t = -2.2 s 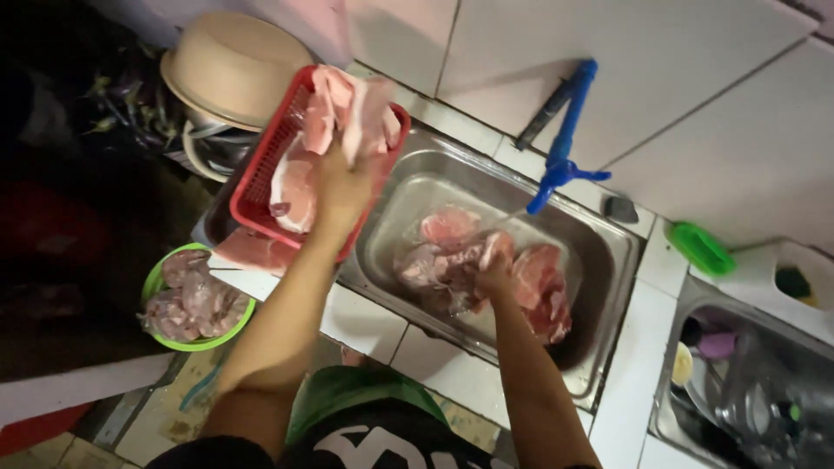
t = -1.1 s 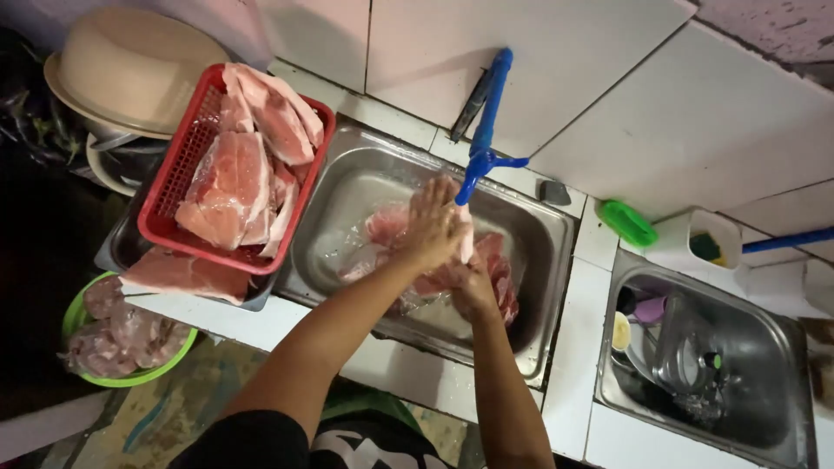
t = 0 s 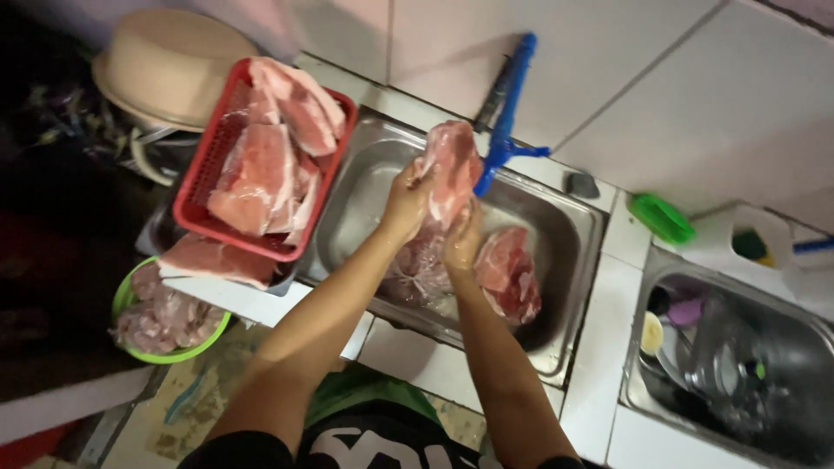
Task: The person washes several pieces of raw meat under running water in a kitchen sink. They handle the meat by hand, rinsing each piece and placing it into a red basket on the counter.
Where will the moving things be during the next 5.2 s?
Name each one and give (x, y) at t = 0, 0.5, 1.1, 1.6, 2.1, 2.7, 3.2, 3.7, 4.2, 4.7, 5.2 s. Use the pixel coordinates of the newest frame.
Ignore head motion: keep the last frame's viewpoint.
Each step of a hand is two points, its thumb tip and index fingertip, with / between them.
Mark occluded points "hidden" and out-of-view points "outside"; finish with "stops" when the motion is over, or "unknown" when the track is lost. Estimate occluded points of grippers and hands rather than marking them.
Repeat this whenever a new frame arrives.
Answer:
broad pink pork slice: (450, 169) (290, 155) (276, 166) (265, 169) stops
thick red pork chunk: (508, 274) (502, 271) (504, 263) (510, 271) (497, 215) (460, 212) (458, 208) (458, 209) (445, 210) (440, 207) (500, 222)
left hand: (433, 166)/(432, 162) (287, 130)/(280, 121) (272, 184)/(262, 159) (336, 207)/(344, 197) (434, 236)/(434, 222) (451, 244)/(450, 195) (448, 236)/(455, 197) (448, 236)/(454, 200) (437, 233)/(441, 188) (433, 222)/(446, 184) (420, 233)/(420, 216)
right hand: (465, 213)/(472, 196) (493, 259)/(517, 253) (494, 234)/(522, 263) (465, 252)/(495, 250) (475, 226)/(519, 204) (454, 219)/(486, 191) (451, 219)/(478, 190) (448, 222)/(478, 190) (446, 199)/(457, 187) (446, 203)/(454, 189) (521, 218)/(518, 212)

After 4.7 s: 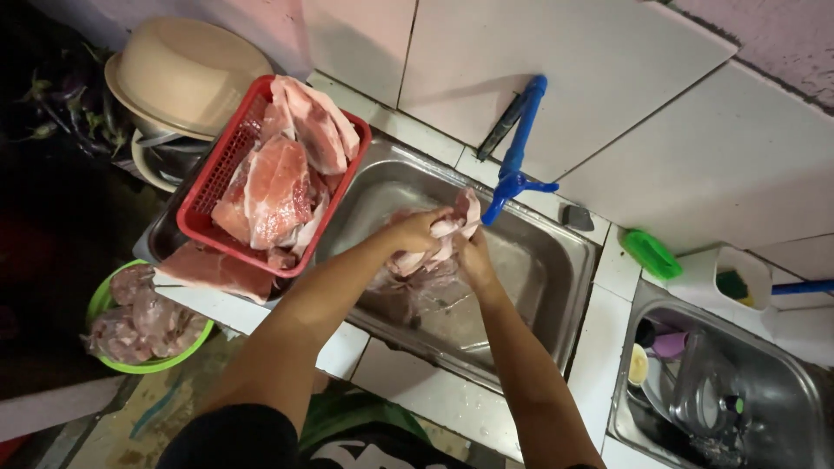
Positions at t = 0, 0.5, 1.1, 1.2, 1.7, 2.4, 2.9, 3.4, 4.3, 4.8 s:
thick red pork chunk: (446, 234) (502, 253) (503, 269) stops
small pink pork slice: (401, 219) (401, 219) (401, 219) (413, 210) (439, 226) (405, 207) (440, 231) (448, 234) (319, 148) (319, 148)
stack of fatty pork slices: (420, 284) (420, 284) (420, 284) (420, 284) (420, 284) (420, 284) (420, 284) (420, 284) (428, 265) (446, 267)
clear plastic bag: (433, 293) (433, 293) (433, 293) (433, 293) (433, 293) (433, 293) (433, 293) (433, 293) (405, 268) (428, 287)
left hand: (438, 250)/(452, 212) (421, 257)/(422, 241) (405, 231)/(395, 222) (409, 220)/(392, 215) (426, 235)/(423, 232) (418, 234)/(406, 211) (431, 231)/(435, 226) (450, 233)/(452, 220) (367, 190)/(361, 168) (452, 269)/(438, 260)
right hand: (450, 230)/(458, 217) (523, 249)/(519, 243) (459, 259)/(486, 245) (443, 250)/(454, 243) (448, 248)/(445, 244) (443, 261)/(441, 260) (455, 261)/(456, 260) (434, 245)/(442, 238) (449, 271)/(455, 270) (450, 280)/(455, 289)

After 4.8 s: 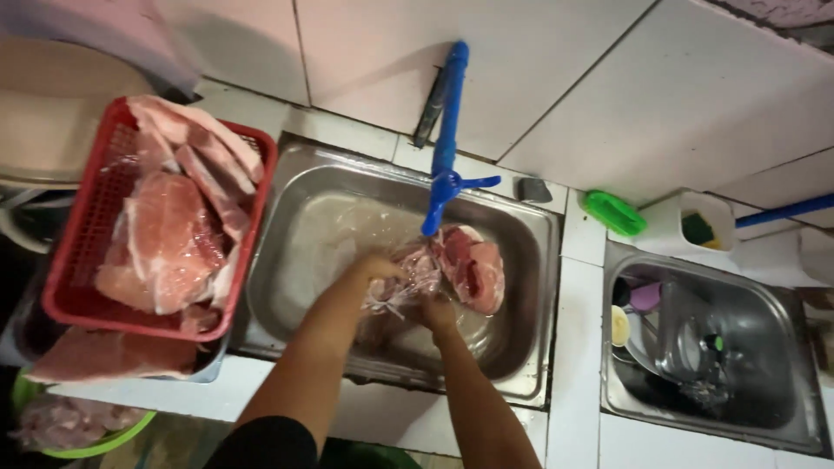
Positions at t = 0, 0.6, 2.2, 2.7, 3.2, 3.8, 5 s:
stack of fatty pork slices: (410, 271) (371, 264) (382, 257) (376, 253) (380, 250) (383, 247) (378, 269)
clear plastic bag: (394, 300) (412, 316) (400, 315) stops
left hand: (415, 278)/(399, 269) (364, 261)/(346, 238) (382, 259)/(361, 244) (367, 251)/(351, 243) (375, 252)/(359, 243) (382, 252)/(365, 243) (374, 280)/(361, 255)
right hand: (415, 290)/(423, 297) (420, 264)/(435, 251) (393, 260)/(401, 254) (403, 263)/(403, 270) (391, 254)/(394, 263) (403, 264)/(402, 263) (386, 251)/(396, 260)

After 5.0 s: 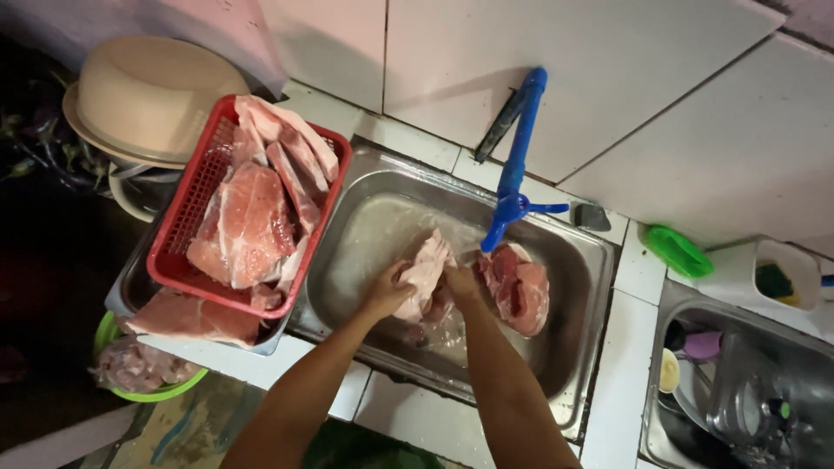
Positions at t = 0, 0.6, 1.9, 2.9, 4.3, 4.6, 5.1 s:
stack of fatty pork slices: (425, 276) (428, 272) (432, 253) (442, 248) (444, 247) (447, 247) (441, 236)
left hand: (420, 287)/(410, 261) (431, 295)/(414, 264) (432, 297)/(409, 244) (442, 285)/(422, 231) (441, 281)/(428, 228) (442, 282)/(430, 228) (443, 263)/(427, 213)
right hand: (434, 260)/(442, 270) (446, 256)/(453, 254) (449, 253)/(449, 241) (450, 244)/(455, 235) (441, 250)/(445, 237) (447, 248)/(459, 231) (446, 251)/(455, 235)

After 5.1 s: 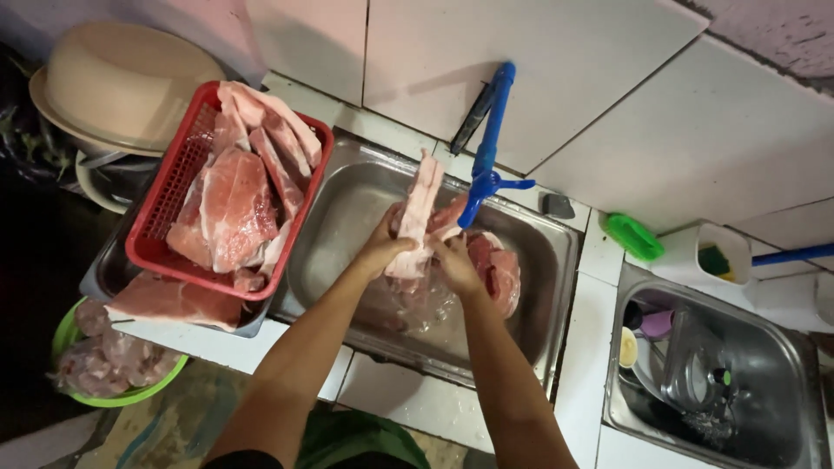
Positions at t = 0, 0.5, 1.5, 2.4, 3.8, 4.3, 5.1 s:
stack of fatty pork slices: (420, 221) (419, 222) (420, 239) (417, 256) (441, 240) (437, 241) (435, 236)
left hand: (422, 246)/(406, 200) (420, 242)/(408, 203) (419, 279)/(400, 225) (427, 249)/(419, 229) (438, 249)/(456, 207) (444, 251)/(439, 225) (436, 249)/(428, 228)
right hand: (424, 234)/(433, 221) (423, 257)/(420, 249) (436, 231)/(433, 232) (430, 248)/(432, 237) (433, 259)/(461, 226) (436, 257)/(455, 228) (442, 247)/(457, 221)

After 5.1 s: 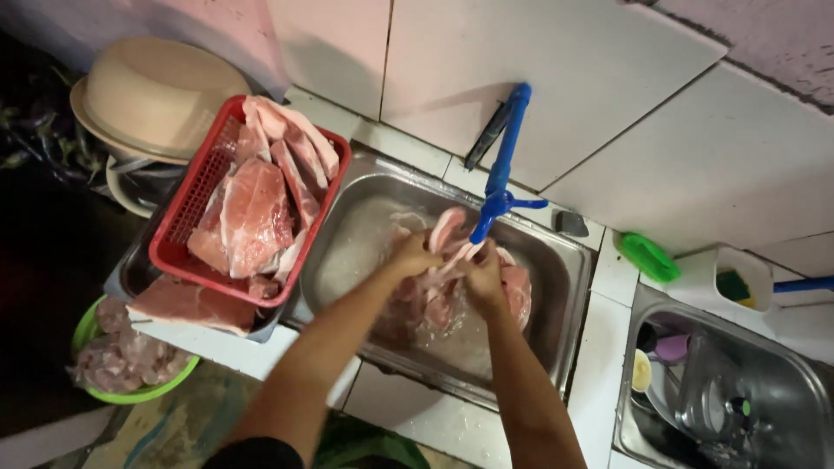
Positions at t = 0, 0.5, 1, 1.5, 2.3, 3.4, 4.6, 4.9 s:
stack of fatty pork slices: (446, 251) (441, 233) (443, 247) (451, 241) (457, 242) (453, 246) stops
left hand: (447, 265)/(440, 243) (443, 248)/(437, 227) (446, 264)/(447, 240) (454, 267)/(448, 246) (460, 271)/(450, 237) (459, 268)/(450, 242) (453, 266)/(447, 230) (453, 263)/(445, 236)
right hand: (453, 264)/(469, 238) (443, 245)/(452, 231) (448, 271)/(454, 238) (454, 255)/(463, 235) (454, 247)/(458, 231) stops

